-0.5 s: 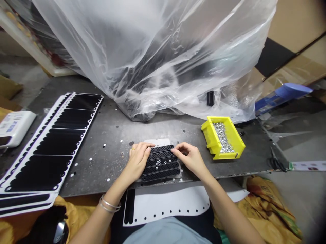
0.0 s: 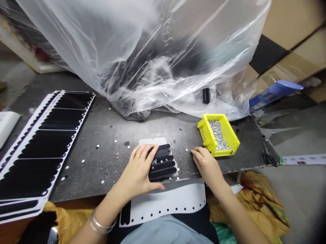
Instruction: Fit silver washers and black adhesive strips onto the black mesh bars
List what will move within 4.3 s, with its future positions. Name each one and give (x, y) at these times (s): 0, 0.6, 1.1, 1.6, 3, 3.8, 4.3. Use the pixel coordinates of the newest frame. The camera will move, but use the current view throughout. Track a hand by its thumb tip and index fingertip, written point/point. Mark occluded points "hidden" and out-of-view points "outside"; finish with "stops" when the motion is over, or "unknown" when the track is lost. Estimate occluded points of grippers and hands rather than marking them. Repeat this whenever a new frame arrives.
set of black mesh bars: (163, 163) (155, 164) stops
left hand: (163, 179)/(158, 146) (151, 166)/(155, 166) (156, 169)/(157, 170) (140, 161)/(143, 162) (137, 158)/(141, 155) (138, 163)/(141, 155) (142, 164)/(144, 158)
right hand: (195, 155)/(189, 153) (171, 149)/(167, 148) (170, 148)/(170, 150) (172, 147)/(173, 150) (191, 140)/(187, 140) (173, 154)/(167, 151) (174, 158)/(169, 155)

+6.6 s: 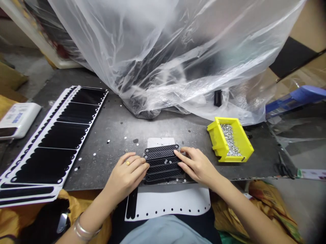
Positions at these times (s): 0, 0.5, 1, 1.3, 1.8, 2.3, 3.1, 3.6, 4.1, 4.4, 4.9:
nearly empty white backing sheet: (168, 202) (168, 202) (168, 202) (168, 202) (168, 202) (168, 202) (168, 202) (168, 202) (168, 202) (168, 202) (188, 204)
left hand: (146, 166)/(150, 167) (147, 166)/(152, 165) (152, 178)/(152, 168) (163, 170)/(165, 167) (154, 170)/(157, 170) (149, 178)/(152, 173) (157, 179)/(160, 178) (149, 183)/(159, 179) (143, 184)/(156, 186) (141, 196)/(153, 191) (142, 194)/(138, 192)
right hand: (182, 162)/(175, 152) (180, 161)/(178, 159) (177, 169)/(178, 162) (172, 160)/(170, 160) (184, 173)/(180, 167) (227, 145)/(225, 145) (169, 180)/(166, 177) (187, 176)/(182, 171) (188, 181)/(178, 175) (185, 179)/(181, 174) (153, 215)/(150, 213)

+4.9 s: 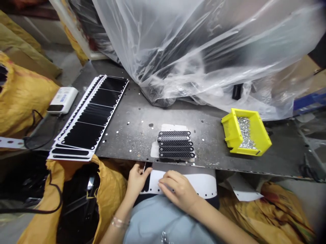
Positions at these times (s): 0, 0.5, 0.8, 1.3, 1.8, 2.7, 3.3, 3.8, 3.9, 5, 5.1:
nearly empty white backing sheet: (193, 185) (176, 186) stops
sheet of black adhesive strips: (97, 113) (97, 113) (97, 113) (97, 113) (97, 113) (97, 113) (95, 114) (154, 155) (149, 158) (157, 181) (155, 181)
black adhesive strip: (147, 183) (157, 198) (185, 191) (168, 157) (169, 156) (176, 155) (176, 152) stops
left hand: (152, 169)/(149, 168) (160, 170)/(160, 180) (154, 162)/(156, 164) (158, 154)/(158, 155) (159, 154)/(159, 156) (159, 153)/(155, 157) (99, 128)/(101, 129) (126, 195)/(142, 190) (136, 194)/(144, 192) (164, 161)/(163, 171) (158, 156)/(158, 157)
right hand: (162, 184)/(159, 182) (165, 181)/(161, 171) (187, 180)/(185, 171) (169, 158)/(165, 157) (168, 157)/(163, 156) (192, 154)/(187, 150) (201, 156)/(197, 152) (221, 150)/(200, 140) (210, 154)/(201, 145) (173, 151)/(167, 147) (166, 152)/(161, 150)

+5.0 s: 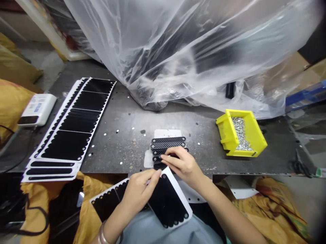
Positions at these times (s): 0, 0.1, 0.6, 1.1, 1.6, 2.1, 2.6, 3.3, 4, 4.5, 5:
sheet of black adhesive strips: (153, 198) (150, 198) (148, 195) (148, 195) (173, 192) (156, 191) (154, 187) (154, 187) (167, 189) (162, 186) (162, 186)
black adhesive strip: (168, 159) (165, 158) (161, 159) (168, 157) stops
black adhesive strip: hidden hidden hidden hidden hidden (198, 185) (161, 153) (168, 152) stops
black adhesive strip: hidden hidden hidden hidden hidden hidden hidden hidden (198, 182) (169, 148) (158, 148)
left hand: (159, 173)/(159, 184) (152, 168)/(152, 169) (153, 157)/(154, 160) (153, 158)/(150, 164) (179, 176)/(180, 174) (183, 175)/(188, 176) (148, 152)/(149, 152) (153, 152)/(152, 157) (192, 173)/(193, 179) (161, 152)/(162, 152) (149, 145)/(152, 148)
right hand: (168, 162)/(161, 158) (161, 163)/(155, 161) (161, 163)/(155, 161) (187, 156)/(182, 155) (191, 175)/(186, 166) (209, 195)/(208, 190) (160, 157)/(158, 156) (187, 149)/(183, 150) (205, 172)/(200, 166) (181, 151)/(174, 144) (156, 149)/(153, 149)

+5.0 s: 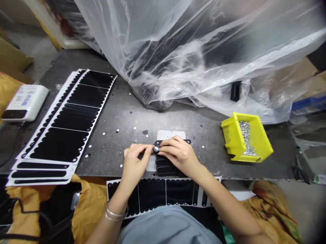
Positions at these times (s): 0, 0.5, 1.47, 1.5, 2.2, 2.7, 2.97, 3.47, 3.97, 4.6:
set of black mesh bars: (169, 159) (169, 159) (169, 159) (169, 159) (169, 159) (169, 159) (169, 159) (180, 152) (169, 154) (175, 151)
sheet of black adhesive strips: (165, 192) (165, 192) (177, 201) (178, 201) (171, 193) stops
black adhesive strip: (169, 171) (169, 171) (169, 171) (169, 171) (169, 171) (169, 171) (169, 171) (183, 165) hidden hidden
black adhesive strip: (166, 164) (166, 164) (166, 164) (166, 164) (166, 164) (166, 164) (166, 164) (181, 157) hidden hidden
black adhesive strip: (163, 158) (163, 158) (163, 158) (163, 158) (163, 158) (163, 158) (163, 158) (180, 150) hidden hidden
black adhesive strip: (161, 150) (170, 149) (170, 148) (170, 148) (170, 148) (170, 148) (170, 148) (179, 143) hidden hidden
black adhesive strip: hidden hidden (211, 209) (217, 207) (162, 144) (171, 142) (172, 142) (179, 138) hidden hidden
left hand: (152, 148)/(155, 150) (154, 148)/(153, 154) (195, 186)/(198, 189) (193, 185)/(197, 187) (154, 141)/(157, 141) (155, 141)/(156, 143) (154, 141)/(155, 142) (186, 173)/(179, 136) (130, 180)/(130, 178) (143, 182)/(135, 191)
right hand: (160, 152)/(157, 152) (187, 147)/(185, 148) (220, 206)/(219, 202) (223, 212)/(226, 208) (162, 146)/(160, 146) (185, 140)/(184, 143) (186, 141)/(184, 143) (211, 173)/(214, 138) (166, 178)/(168, 139) (198, 195)/(190, 193)

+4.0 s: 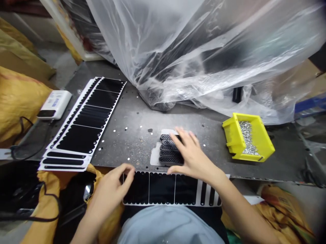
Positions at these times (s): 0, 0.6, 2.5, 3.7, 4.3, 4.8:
black adhesive strip: hidden hidden (186, 195) (167, 161) (177, 158) (178, 159)
left hand: (136, 170)/(136, 170) (147, 175)/(140, 183) (193, 203)/(184, 171) (159, 158)/(159, 161) (160, 157)/(158, 161) (212, 181)/(215, 183)
right hand: (168, 170)/(170, 135) (197, 185)/(190, 183) unknown

